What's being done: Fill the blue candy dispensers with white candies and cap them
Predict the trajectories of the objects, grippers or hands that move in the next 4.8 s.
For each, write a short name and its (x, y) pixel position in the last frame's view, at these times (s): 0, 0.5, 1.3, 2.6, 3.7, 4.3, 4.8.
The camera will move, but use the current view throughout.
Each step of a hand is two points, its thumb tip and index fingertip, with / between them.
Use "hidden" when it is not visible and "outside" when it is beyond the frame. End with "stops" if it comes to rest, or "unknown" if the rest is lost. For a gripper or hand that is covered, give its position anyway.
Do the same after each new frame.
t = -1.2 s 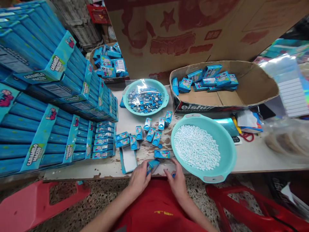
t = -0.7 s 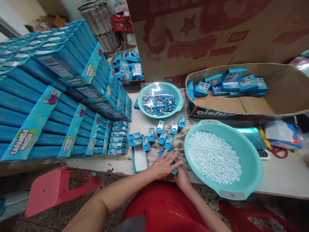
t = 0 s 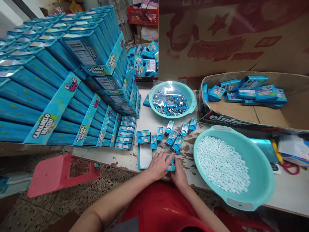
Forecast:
blue candy dispenser: (170, 166) (147, 154) hidden (144, 148) stops
blue candy dispenser: (169, 158) (146, 148) hidden (144, 142) stops
pair of blue candy dispensers: (157, 137) (157, 137) (156, 138) (160, 169) (146, 160) (145, 155) (149, 155)
small blue display tray: (144, 152) (144, 152) (144, 152) (144, 152) (143, 148) (143, 145) (148, 146)
left hand: (166, 171)/(172, 154) (146, 157)/(148, 141) (155, 149)/(154, 134) (156, 175)/(158, 154) (139, 164)/(150, 153) (153, 159)/(152, 145) (180, 163)/(185, 160)
right hand: (172, 171)/(172, 157) (152, 160)/(150, 154) (162, 135)/(157, 126) (167, 172)/(164, 168) (151, 167)/(150, 154) (161, 165)/(159, 162) (192, 160)/(181, 157)

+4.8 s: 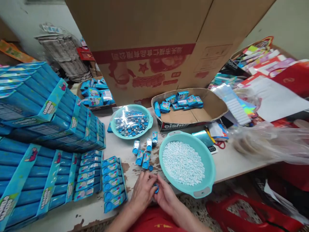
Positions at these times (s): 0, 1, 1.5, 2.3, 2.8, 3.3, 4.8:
small blue dispenser cap: (156, 188) (166, 169) (171, 172) hidden hidden hidden hidden
blue Caramelo candy container: (192, 101) (192, 101) (191, 101) (207, 118) (209, 156) (230, 160) (250, 152)
blue and white packet: (218, 131) (218, 131) (218, 131) (218, 131) (218, 131) (218, 131) (227, 124)
left hand: (151, 182)/(156, 177) (168, 169)/(168, 170) (170, 168)/(169, 169) (174, 150)/(168, 144) (196, 171)/(191, 166) (186, 170)/(186, 169) (228, 129)/(223, 129)
right hand: (157, 175)/(151, 175) (189, 157)/(180, 156) (190, 103)/(194, 100) (208, 121)/(206, 116) (209, 157)/(203, 152) (237, 155)/(218, 154) (245, 136)/(227, 137)

